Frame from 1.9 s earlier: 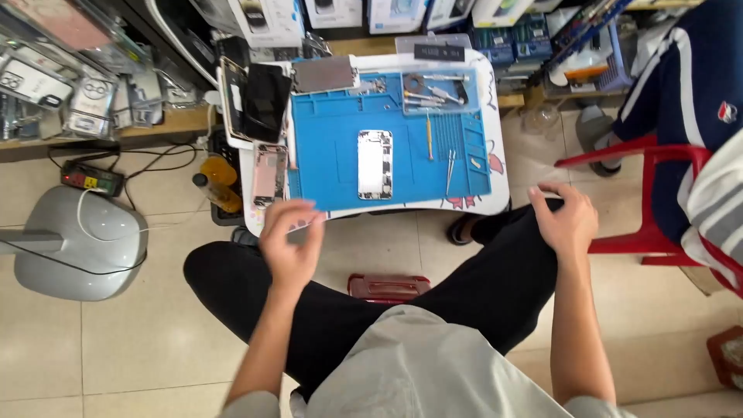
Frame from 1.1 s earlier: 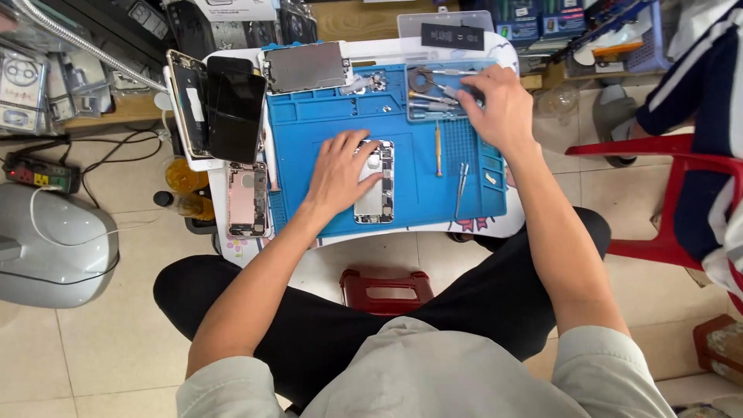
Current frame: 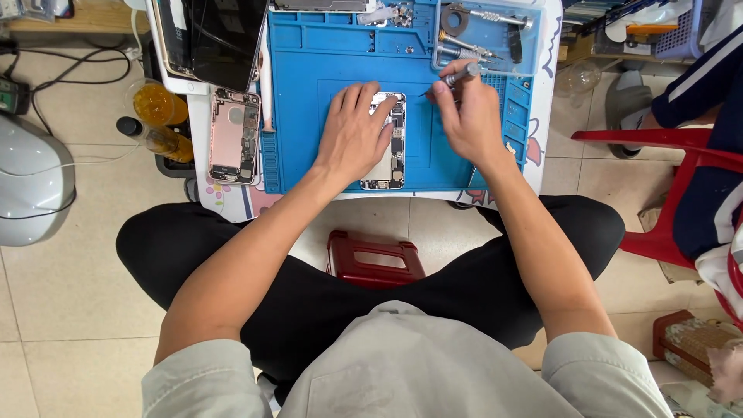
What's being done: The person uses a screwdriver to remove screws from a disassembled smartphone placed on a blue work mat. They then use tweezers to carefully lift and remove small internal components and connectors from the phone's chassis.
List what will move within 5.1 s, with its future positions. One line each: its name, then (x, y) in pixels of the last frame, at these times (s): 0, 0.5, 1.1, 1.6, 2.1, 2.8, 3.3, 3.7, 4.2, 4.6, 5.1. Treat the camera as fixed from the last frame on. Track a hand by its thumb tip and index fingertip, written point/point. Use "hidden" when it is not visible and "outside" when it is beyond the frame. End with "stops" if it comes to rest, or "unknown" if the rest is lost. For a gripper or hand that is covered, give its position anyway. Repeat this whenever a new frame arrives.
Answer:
gray precision screwdriver: (455, 79) (419, 79) (414, 86) (414, 84) (414, 89) (413, 95) (406, 84) (402, 86) (413, 75) (421, 66) (391, 80)
right hand: (439, 82)/(443, 78) (414, 90)/(417, 82) (409, 91)/(416, 86) (406, 76)/(415, 77) (419, 82)/(418, 71) (418, 89)/(416, 83) (421, 83)/(417, 70) (412, 78)/(417, 73) (441, 74)/(433, 67) (422, 76)/(428, 70) (403, 84)/(402, 77)

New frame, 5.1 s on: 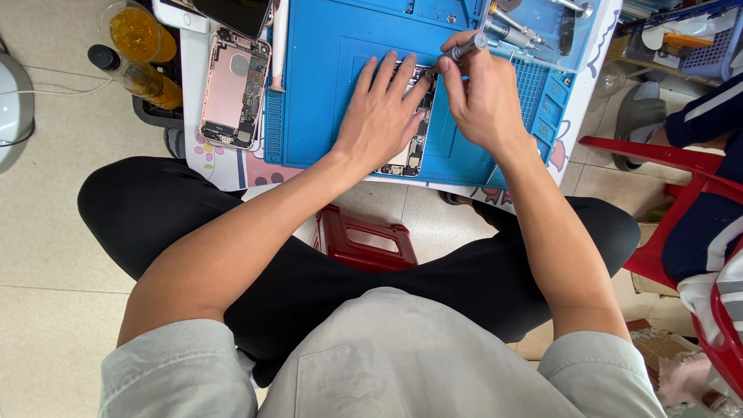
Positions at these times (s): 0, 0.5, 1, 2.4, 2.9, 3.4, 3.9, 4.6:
gray precision screwdriver: (457, 53) (456, 53) (455, 55) (445, 61) (443, 61) stops
right hand: (446, 59)/(446, 50) (442, 61)/(444, 52) (443, 63)/(445, 52) (440, 42)/(439, 35) (449, 48)/(449, 39) (448, 51)/(449, 35) (457, 53)/(447, 31) (450, 51)/(441, 41)

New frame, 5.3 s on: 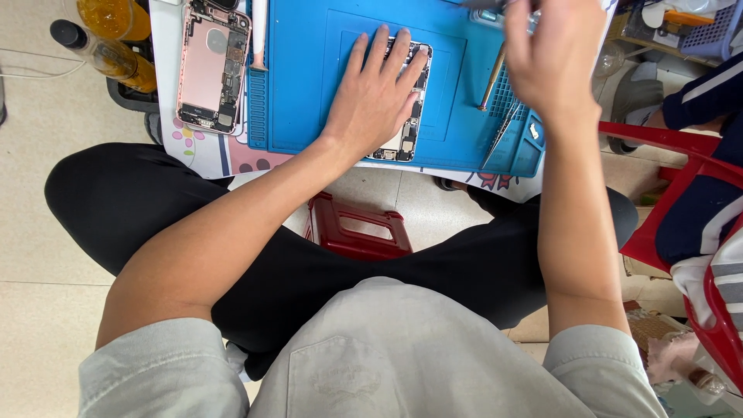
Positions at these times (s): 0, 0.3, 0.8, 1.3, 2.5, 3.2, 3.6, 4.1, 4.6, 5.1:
opened silver phone chassis: (398, 101) (398, 101) (399, 101) (392, 95) (407, 101) (422, 112) (420, 113) stops
gray precision screwdriver: (493, 5) (611, 2) (586, 10) (559, 17) stops
metal tweezers: (500, 134) (500, 134) (500, 134) (500, 134) (636, 124) (577, 116) (570, 114) (564, 126) (408, 126) (407, 124)
left hand: (419, 95)/(426, 48) (418, 95)/(425, 49) (420, 91)/(423, 32) (414, 84)/(406, 14) (372, 87)/(373, 42) (373, 80)/(381, 69) (374, 81)/(381, 73) (379, 91)/(379, 72) (379, 97)/(374, 73) (379, 99)/(375, 73)
right hand: outside/(520, 11) outside/(602, 5) (570, 8)/(583, 13) (553, 78)/(546, 85) (574, 95)/(570, 100) (539, 100)/(539, 103) (536, 97)/(540, 101) (519, 96)/(515, 93) (384, 114)/(385, 109) (384, 111)/(385, 110)

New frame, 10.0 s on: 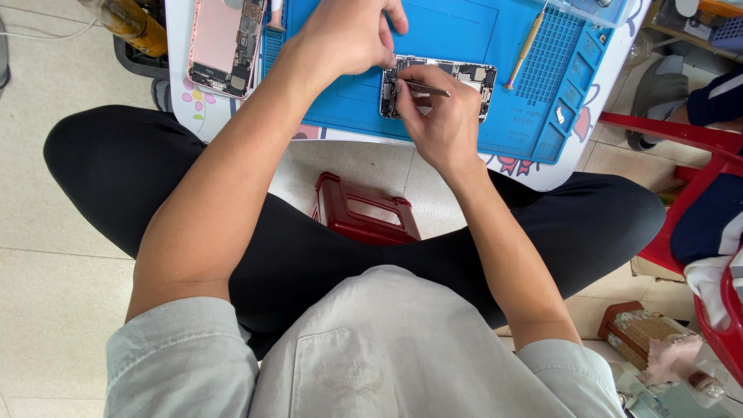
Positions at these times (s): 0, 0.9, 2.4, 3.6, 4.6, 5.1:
left hand: (394, 67)/(401, 35) (385, 49)/(398, 31) (391, 62)/(396, 35) stops

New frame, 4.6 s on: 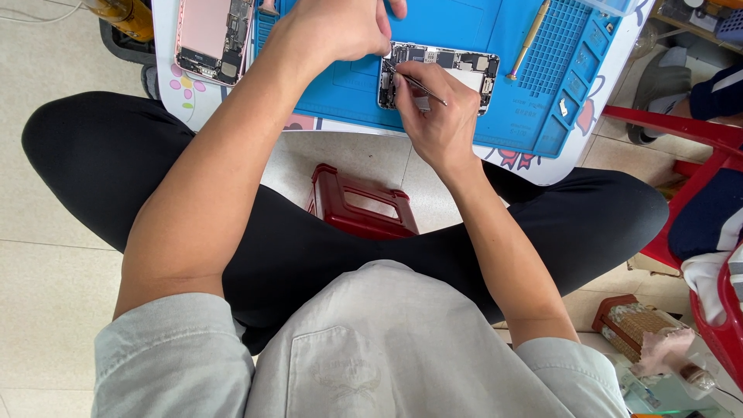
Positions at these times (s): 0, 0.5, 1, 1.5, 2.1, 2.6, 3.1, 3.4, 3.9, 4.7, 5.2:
metal tweezers: (420, 87) (420, 84) (418, 92) (417, 90) (423, 86) (422, 85) (414, 94) (420, 92) (417, 87) (432, 85) (495, 60)
left hand: (387, 49)/(395, 24) (388, 50)/(395, 26) (387, 46)/(397, 25) (388, 49)/(396, 32) (391, 49)/(397, 28) (393, 51)/(399, 25) (390, 49)/(397, 23) (390, 50)/(397, 25) (391, 49)/(398, 31) (391, 49)/(397, 24) (419, 45)/(424, 33)
right hand: (400, 75)/(398, 70) (401, 73)/(400, 69) (400, 76)/(398, 71) (398, 77)/(398, 70) (402, 73)/(399, 68) (400, 75)/(398, 68) (398, 80)/(397, 72) (401, 80)/(399, 70) (399, 77)/(399, 70) (408, 75)/(400, 70) (466, 48)/(460, 43)

